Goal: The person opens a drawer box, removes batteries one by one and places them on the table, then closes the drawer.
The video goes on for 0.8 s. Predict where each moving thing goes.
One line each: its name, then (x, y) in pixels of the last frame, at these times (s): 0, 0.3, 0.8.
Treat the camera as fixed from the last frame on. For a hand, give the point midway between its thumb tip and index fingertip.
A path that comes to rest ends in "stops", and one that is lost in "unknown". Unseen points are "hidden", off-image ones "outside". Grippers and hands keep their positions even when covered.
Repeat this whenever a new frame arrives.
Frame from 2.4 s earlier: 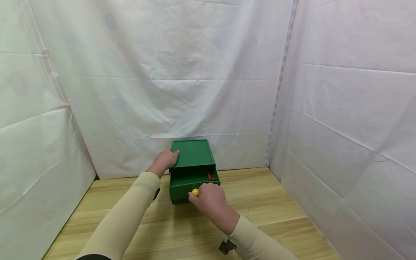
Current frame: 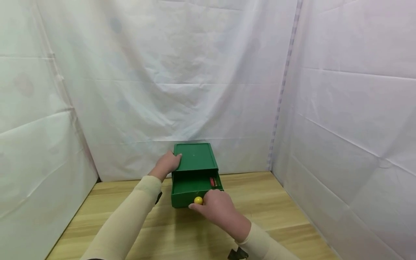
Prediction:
right hand: (198, 212) (202, 201) (203, 185)

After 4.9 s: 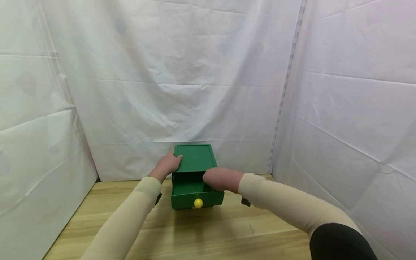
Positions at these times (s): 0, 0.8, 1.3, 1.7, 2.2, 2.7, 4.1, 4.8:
red battery: hidden (208, 176) (212, 166) (215, 163) (220, 156) (222, 153) (222, 158) (221, 164)
right hand: (210, 188) (206, 180) (211, 171) (214, 167) (218, 159) (220, 154) (220, 158) (218, 163)

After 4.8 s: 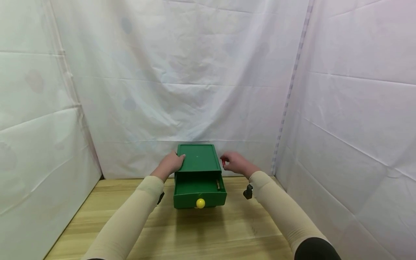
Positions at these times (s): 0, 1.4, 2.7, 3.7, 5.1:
red battery: (224, 164) (223, 175) hidden hidden hidden
right hand: (221, 164) (219, 178) (222, 183) (223, 187) (223, 189)

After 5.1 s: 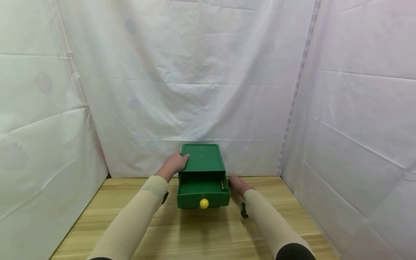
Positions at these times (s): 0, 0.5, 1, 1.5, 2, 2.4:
right hand: (227, 189) (227, 190) (227, 183) (226, 168) (220, 159) (213, 169)

